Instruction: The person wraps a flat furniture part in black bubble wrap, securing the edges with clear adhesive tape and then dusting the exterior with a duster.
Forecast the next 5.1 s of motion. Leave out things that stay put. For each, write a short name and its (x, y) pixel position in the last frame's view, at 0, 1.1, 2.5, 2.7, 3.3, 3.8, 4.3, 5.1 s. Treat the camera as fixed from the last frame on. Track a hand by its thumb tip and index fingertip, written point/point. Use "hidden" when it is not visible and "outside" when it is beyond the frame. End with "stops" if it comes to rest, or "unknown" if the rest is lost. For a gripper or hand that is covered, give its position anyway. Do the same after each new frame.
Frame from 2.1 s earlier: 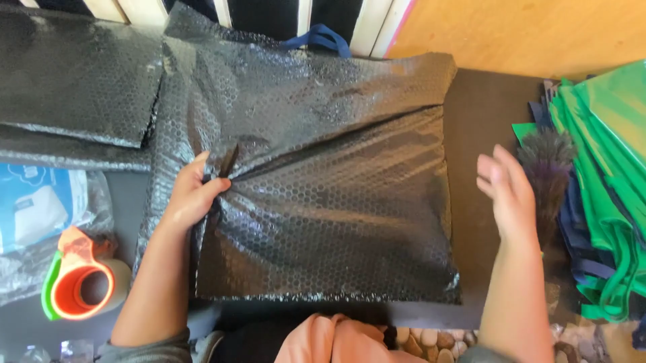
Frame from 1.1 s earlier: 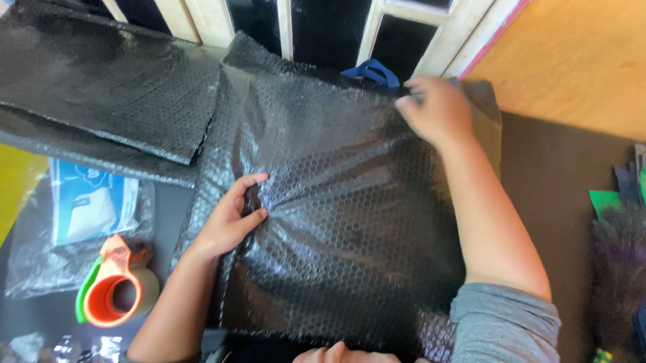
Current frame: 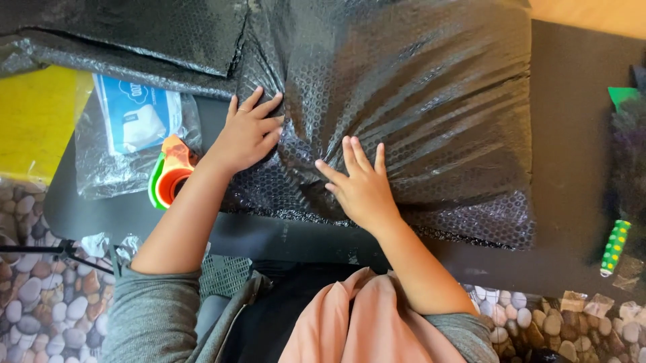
left hand: (283, 130)/(284, 125) (270, 82)/(277, 72) (288, 79)/(303, 69) (253, 27)/(265, 17) (286, 68)/(294, 48) (289, 87)/(294, 61) (291, 82)/(291, 56) (278, 116)/(286, 101)
right hand: (327, 183)/(318, 163) (313, 142)/(324, 95) (285, 81)/(283, 62) (282, 81)/(278, 65) (277, 151)/(272, 119) (284, 120)/(283, 93) (291, 93)/(296, 71) (291, 91)/(292, 79)

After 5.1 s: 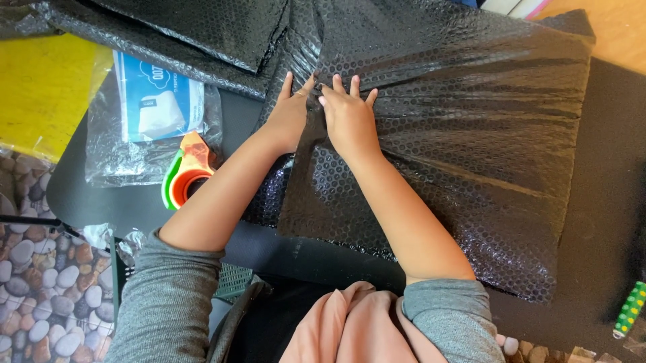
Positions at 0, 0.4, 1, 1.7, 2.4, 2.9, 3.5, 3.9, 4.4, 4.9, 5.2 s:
black bubble-wrapped package with blue handles: (424, 136) (425, 139) (421, 136) (398, 121) (390, 124) (406, 136) (425, 130) (422, 126) (425, 136) (417, 131) (414, 135)
piece of clear tape: (97, 235) (97, 235) (97, 235) (97, 235) (100, 229) (106, 187) (320, 65) stops
left hand: (305, 126)/(316, 110) (312, 86)/(308, 50) (308, 111)/(318, 94) outside (91, 236)/(90, 236) (114, 188)/(107, 191) (323, 61)/(312, 53) (320, 75)/(328, 51) (310, 82)/(311, 50) (366, 224)/(374, 205) (358, 252)/(364, 215)
right hand: (323, 101)/(326, 87) (299, 118)/(317, 78) (321, 116)/(329, 70) (321, 116)/(335, 69) (322, 114)/(335, 69) (319, 117)/(345, 49) (321, 123)/(347, 47) (322, 120)/(344, 49) (358, 84)/(354, 68) (405, 237)/(400, 210) (397, 233)/(396, 209)

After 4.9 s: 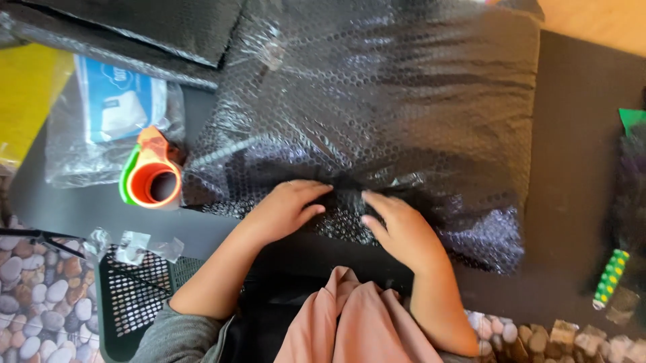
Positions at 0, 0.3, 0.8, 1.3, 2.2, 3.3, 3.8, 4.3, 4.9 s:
black bubble-wrapped package with blue handles: (368, 111) (369, 116) (369, 109) (371, 104) (370, 93) (330, 83) (354, 90) (374, 90) (376, 85)
piece of clear tape: (97, 243) (97, 243) (97, 243) (97, 243) (97, 243) (100, 241) (203, 243) (372, 163) (436, 151)
left hand: (326, 207)/(334, 188) (326, 239)/(329, 201) (332, 215)/(326, 212) (344, 179)/(338, 178) (362, 161)/(352, 164) (91, 254)/(93, 258) (201, 237)/(185, 236) (365, 172)/(362, 147) (315, 137)/(306, 85)
right hand: (366, 218)/(362, 192) (359, 215)/(357, 192) (338, 250)/(355, 187) (379, 203)/(374, 194) (356, 203)/(370, 177) (344, 205)/(364, 163) (357, 205)/(365, 162) (379, 200)/(413, 149) (370, 174)/(371, 153)

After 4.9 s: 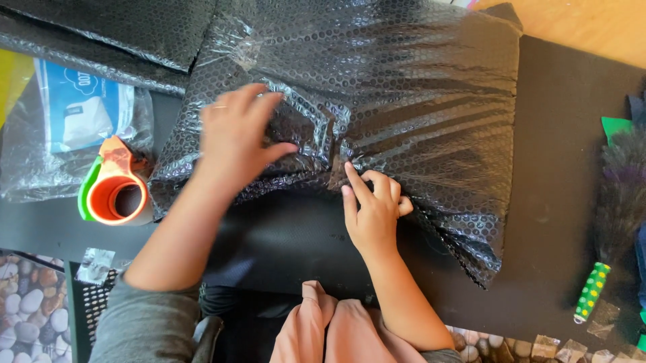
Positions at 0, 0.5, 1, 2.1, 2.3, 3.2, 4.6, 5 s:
black bubble-wrapped package with blue handles: (353, 96) (354, 88) (388, 77) (381, 81) (383, 78) (376, 79) (393, 100) (387, 105)
piece of clear tape: (545, 346) (545, 346) (545, 346) (545, 346) (545, 346) hidden (555, 342) (589, 334)
left hand: (289, 151)/(277, 97) (208, 137)/(184, 112) (242, 220)/(237, 200) (298, 223)/(310, 213) (297, 216)/(298, 204) (287, 178)/(276, 177) (282, 185)/(285, 174) (277, 187)/(282, 176)
right hand: (348, 188)/(348, 167) (345, 176)/(331, 154) (322, 220)/(301, 203) (303, 227)/(303, 231) (293, 200)/(295, 202) (288, 210)/(282, 186) (548, 348)/(534, 347) (581, 347)/(570, 341)

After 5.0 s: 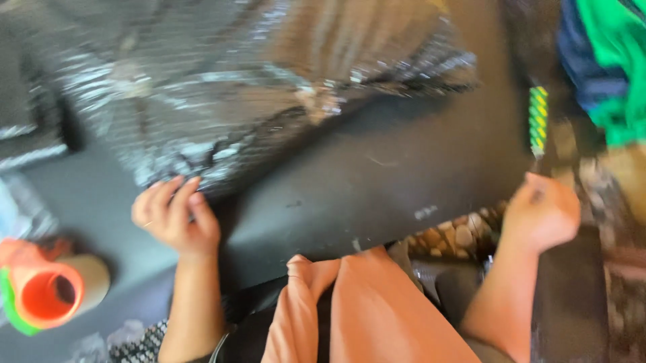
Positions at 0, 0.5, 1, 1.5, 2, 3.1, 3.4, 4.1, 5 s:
black bubble-wrapped package with blue handles: (252, 50) (221, 30) (215, 18) (209, 8) (197, 30) (216, 54) (217, 52) (212, 50) (261, 52)
piece of clear tape: (535, 166) (140, 215) (125, 190) hidden hidden hidden hidden hidden hidden
left hand: (192, 196)/(194, 181) (193, 191)/(187, 183) (196, 191)/(190, 182) (232, 200)/(208, 186) (92, 206)/(93, 169) (350, 202)/(347, 200) (355, 216)/(351, 219) (366, 149)/(370, 140) (398, 197)/(385, 143)
right hand: (539, 177)/(528, 177) (212, 189)/(215, 187) (195, 168)/(188, 163) (206, 186)/(178, 165) (370, 191)/(376, 147) (381, 197)/(369, 186) (371, 219)/(346, 178) (369, 158)/(380, 146) (555, 201)/(537, 206)

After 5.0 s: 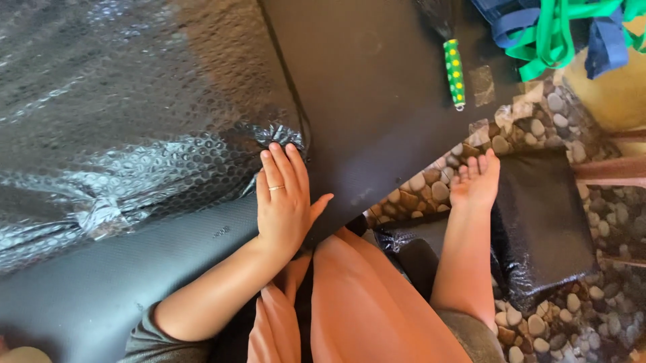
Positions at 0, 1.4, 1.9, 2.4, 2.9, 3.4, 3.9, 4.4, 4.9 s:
black bubble-wrapped package with blue handles: (111, 91) (86, 100) (63, 99) (51, 105) (72, 100) (10, 173) (67, 147) (120, 122) (149, 103)
piece of clear tape: (478, 132) (245, 159) (221, 165) (166, 231) (95, 315) (95, 315) (95, 315) hidden hidden
left hand: (330, 193)/(291, 147) (338, 173)/(313, 175) (317, 176)/(310, 176) (326, 265)/(337, 239) (210, 286)/(207, 256) (183, 321)/(118, 321) (249, 276)/(119, 293) (46, 295)/outside (53, 283)/outside
right hand: (494, 148)/(482, 155) (265, 153)/(267, 146) (256, 157)/(255, 153) (256, 159)/(247, 148) (294, 160)/(306, 119) (231, 54)/(226, 36) (248, 38)/(261, 51) outside/(151, 357) (372, 75)/(395, 34)

